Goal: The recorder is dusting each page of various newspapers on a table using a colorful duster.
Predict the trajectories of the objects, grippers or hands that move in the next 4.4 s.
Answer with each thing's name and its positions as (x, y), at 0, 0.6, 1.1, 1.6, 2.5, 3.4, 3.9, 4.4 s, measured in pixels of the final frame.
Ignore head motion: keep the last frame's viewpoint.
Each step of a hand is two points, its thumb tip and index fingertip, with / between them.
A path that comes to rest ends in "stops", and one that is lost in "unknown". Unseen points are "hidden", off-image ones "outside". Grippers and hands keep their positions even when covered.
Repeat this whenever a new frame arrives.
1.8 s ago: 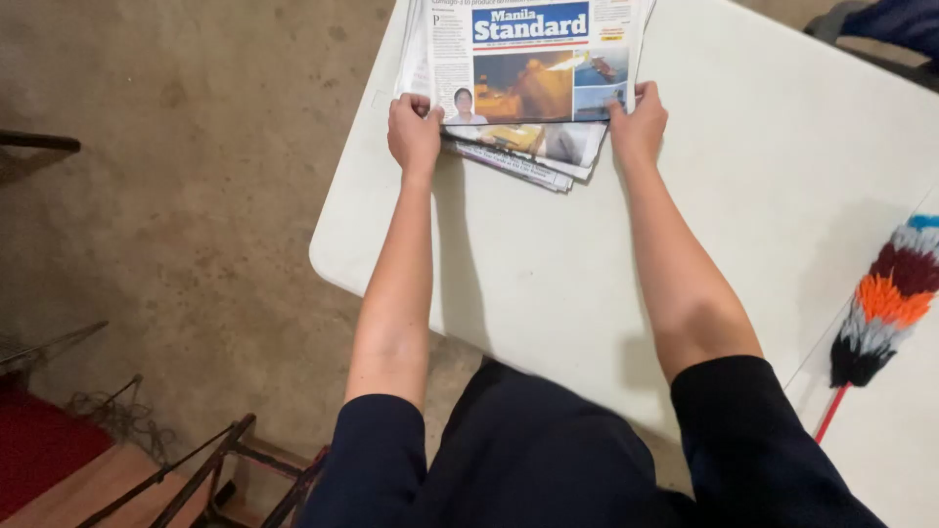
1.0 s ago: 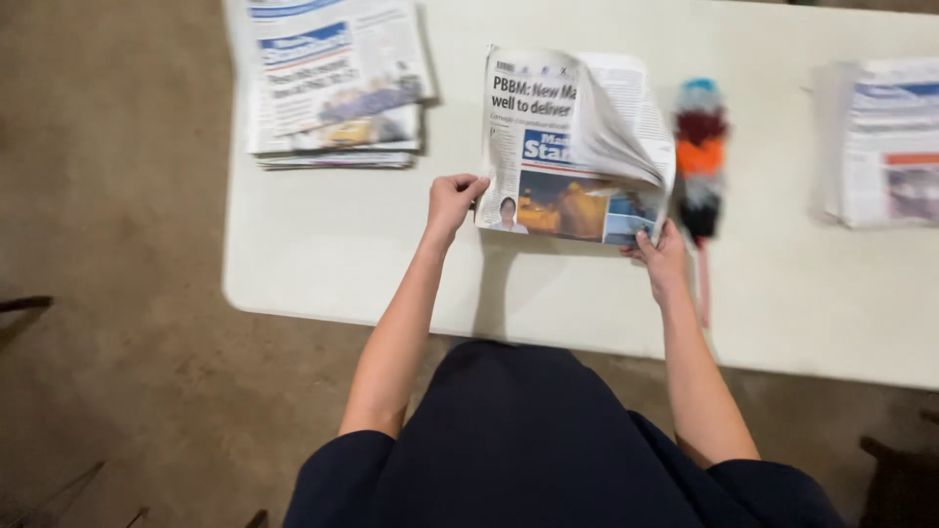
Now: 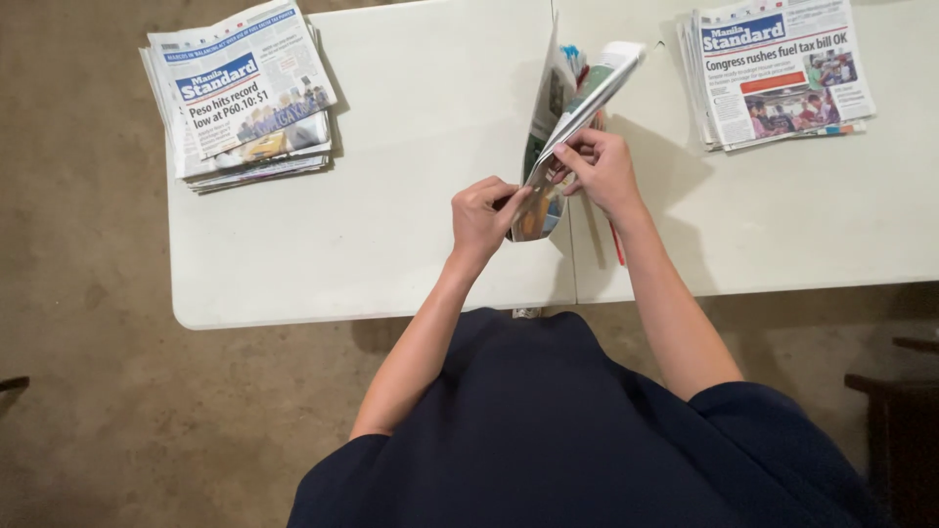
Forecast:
Manila Standard newspaper with PBBM gas supply headline: (563, 129) (513, 132) (533, 152) (531, 198) (539, 205) (535, 129) (449, 164) (480, 161)
multicolored duster with red handle: (602, 132) (602, 132) (602, 132) (602, 132) (602, 132) (602, 132) (579, 138) (592, 129)
left hand: (529, 189)/(521, 192) (447, 147)/(453, 159) (457, 149)/(431, 102) (561, 176)/(578, 131) (555, 129)/(568, 119) (424, 99)/(429, 88) (391, 168)/(386, 157) (412, 170)/(389, 133)
right hand: (559, 147)/(558, 151) (573, 140)/(566, 130) (586, 155)/(586, 146) (562, 210)/(562, 199) (587, 141)/(601, 128) unknown

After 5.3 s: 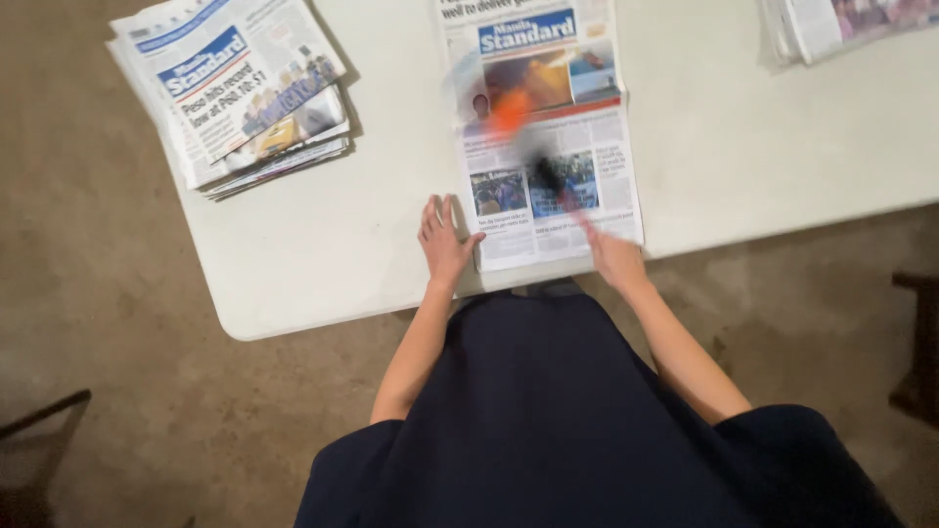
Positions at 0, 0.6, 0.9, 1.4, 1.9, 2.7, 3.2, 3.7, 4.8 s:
Manila Standard newspaper with PBBM gas supply headline: (540, 120) (552, 129) (551, 127) (554, 125) (545, 126) (555, 133) (499, 148) (487, 157) (504, 147)
multicolored duster with red handle: (528, 144) (689, 175) (528, 149) (727, 112) (744, 115) (772, 111) (602, 155) (465, 236) (469, 110)
left hand: (484, 236)/(451, 196) (491, 241)/(467, 187) (486, 213)/(455, 176) (512, 191)/(479, 161) (633, 245)/(629, 236) (570, 201)/(568, 190) (409, 256)/(414, 235) (377, 293)/(378, 287) (388, 286)/(390, 287)
right hand: (595, 233)/(602, 243) (635, 279)/(630, 289) (597, 218)/(604, 229) (701, 219)/(684, 237) (707, 228)/(701, 249) (730, 225)/(720, 243) (648, 231)/(653, 245) (565, 273)/(574, 276) (517, 190)/(518, 201)

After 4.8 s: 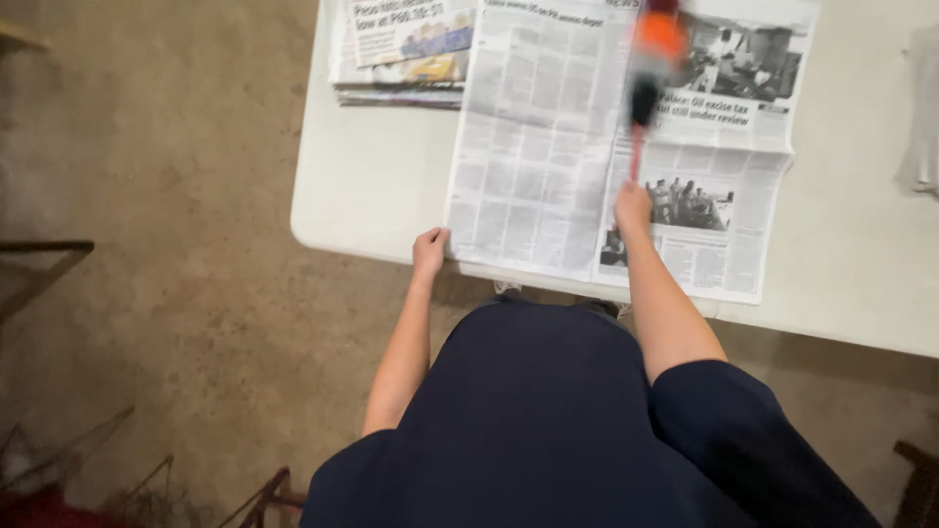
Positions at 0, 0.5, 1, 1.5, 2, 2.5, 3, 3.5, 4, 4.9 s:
Manila Standard newspaper with PBBM gas supply headline: (619, 135) (609, 133) (603, 124) (608, 125) (620, 120) (605, 131) (619, 139) (619, 141) (616, 144) (614, 137)
multicolored duster with red handle: (651, 73) (809, 171) (879, 248) (816, 201) (833, 208) (846, 212) (726, 187) (626, 197) (516, 226) (691, 105)
left hand: (447, 229)/(446, 232) (436, 226)/(436, 228) (463, 218)/(429, 195) (702, 293)/(702, 278) (719, 282)/(717, 276) (695, 250)/(693, 248) (522, 220)/(513, 205) (444, 238)/(449, 239) (433, 238)/(454, 251) (430, 230)/(449, 246)
right hand: (623, 182)/(616, 194) (725, 260)/(711, 275) (777, 331)/(760, 338) (812, 312)/(800, 320) (820, 319)/(803, 333) (821, 320)/(801, 337) (754, 294)/(745, 307) (671, 298)/(669, 305) (624, 266)/(627, 272) (680, 213)/(666, 235)

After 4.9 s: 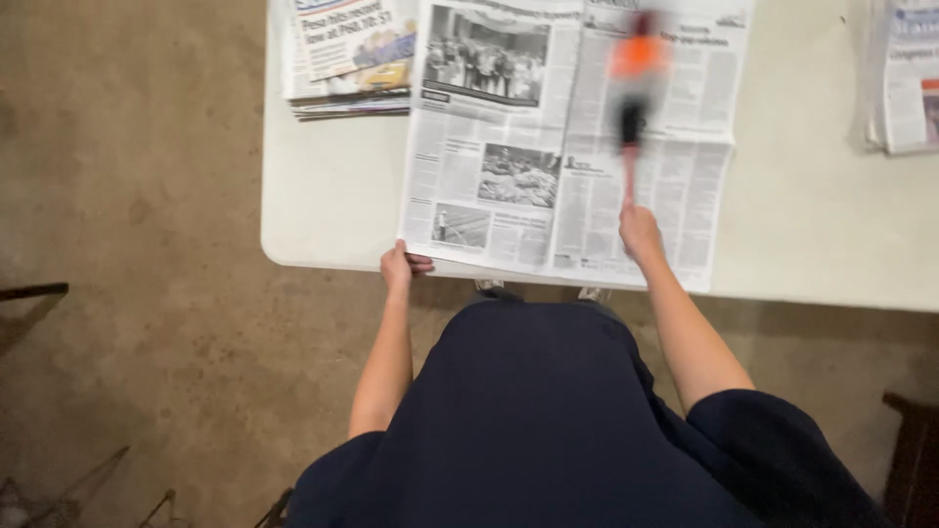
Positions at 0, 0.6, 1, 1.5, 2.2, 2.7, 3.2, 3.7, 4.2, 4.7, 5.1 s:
Manila Standard newspaper with PBBM gas supply headline: (568, 129) (537, 121) (541, 119) (566, 124) (641, 134) (641, 122) (647, 127) (649, 124) (651, 133) (631, 135) (634, 138)
multicolored duster with red handle: (634, 91) (636, 231) (597, 241) (855, 187) (815, 206) (839, 197) (843, 198) (885, 165) outside (755, 174) (693, 187)
left hand: (397, 237)/(418, 252) (418, 233)/(382, 227) (564, 256)/(559, 247) (646, 267)/(660, 259) (732, 279)/(750, 277) (696, 266)/(701, 265) (724, 252)/(712, 246) (712, 217)/(692, 223) (678, 190)/(677, 190) (478, 185)/(478, 183) (442, 221)/(440, 220)
right hand: (636, 196)/(627, 220) (705, 308)/(706, 316) (693, 306)/(692, 305) (812, 291)/(794, 312) (790, 309)/(775, 331) (801, 304)/(785, 324) (805, 304)/(790, 325) (821, 283)/(799, 305) (837, 287)/(805, 307) (708, 293)/(688, 313) (672, 291)/(659, 304)

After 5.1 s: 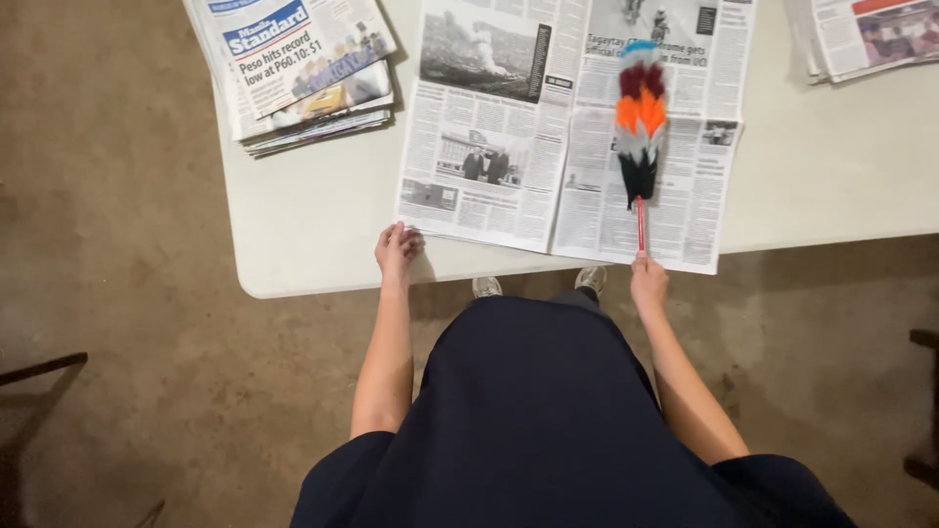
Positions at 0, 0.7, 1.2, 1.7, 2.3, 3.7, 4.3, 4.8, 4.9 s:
Manila Standard newspaper with PBBM gas supply headline: (572, 111) (552, 113) (556, 106) (567, 103) (571, 107) (610, 92) (606, 102) (590, 110) (592, 110)
multicolored duster with red handle: (638, 147) (554, 88) (614, 43) (708, 88) (749, 200) (771, 129) (816, 107) (705, 140) (699, 139)
left hand: (401, 223)/(402, 223) (401, 225)/(405, 233) (402, 230)/(408, 238) (400, 226)/(407, 232) (411, 221)/(411, 235) (691, 221)/(688, 218) (568, 174)/(558, 161) (454, 253)/(468, 229) (443, 246)/(457, 234)
right hand: (640, 252)/(632, 268) (557, 196)/(561, 210) (586, 151)/(588, 164) (648, 198)/(640, 209) (712, 307)/(701, 322) (773, 231)/(761, 230) (790, 217)/(773, 230) (726, 233)/(716, 247) (721, 235)/(709, 246)

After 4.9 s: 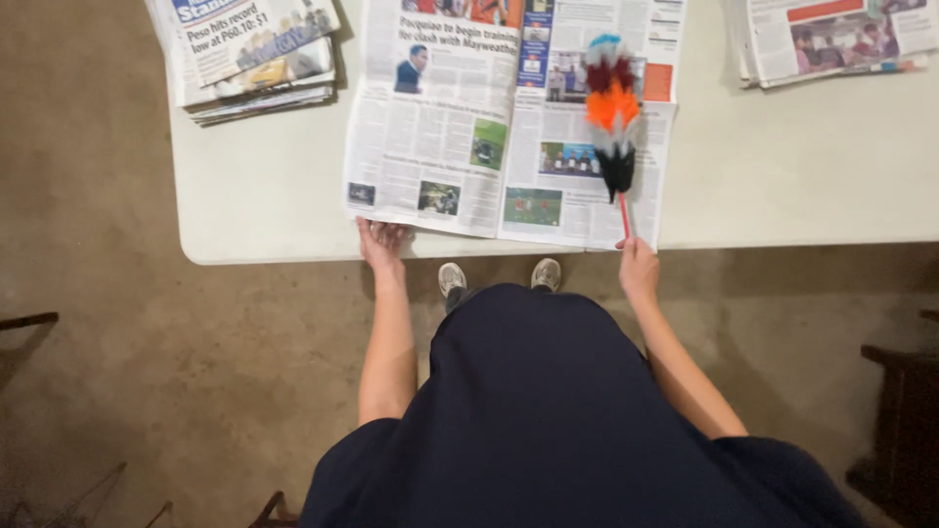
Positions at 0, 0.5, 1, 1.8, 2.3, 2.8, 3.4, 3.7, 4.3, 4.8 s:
Manila Standard newspaper with PBBM gas supply headline: (512, 100) (500, 100) (500, 96) (494, 89) (504, 98) (479, 99) (494, 95) (505, 89) (506, 84) (522, 109)
multicolored duster with red handle: (615, 139) (521, 130) (524, 79) (552, 46) (678, 158) (681, 176) (728, 128) (689, 139) (683, 148) (642, 155)
left hand: (352, 225)/(372, 215) (357, 219)/(360, 222) (349, 210)/(365, 221) (340, 210)/(356, 221) (343, 211)/(354, 222) (463, 215)/(454, 199) (494, 213)/(475, 182) (533, 207)/(540, 181) (594, 207)/(591, 205) (466, 188)/(452, 173)
right hand: (628, 238)/(619, 248) (540, 234)/(539, 242) (492, 182)/(492, 189) (542, 154)/(540, 170) (609, 251)/(605, 267) (668, 290)/(667, 296) (688, 238)/(681, 251) (684, 249)/(676, 266) (685, 255)/(674, 274) (669, 257)/(664, 273)

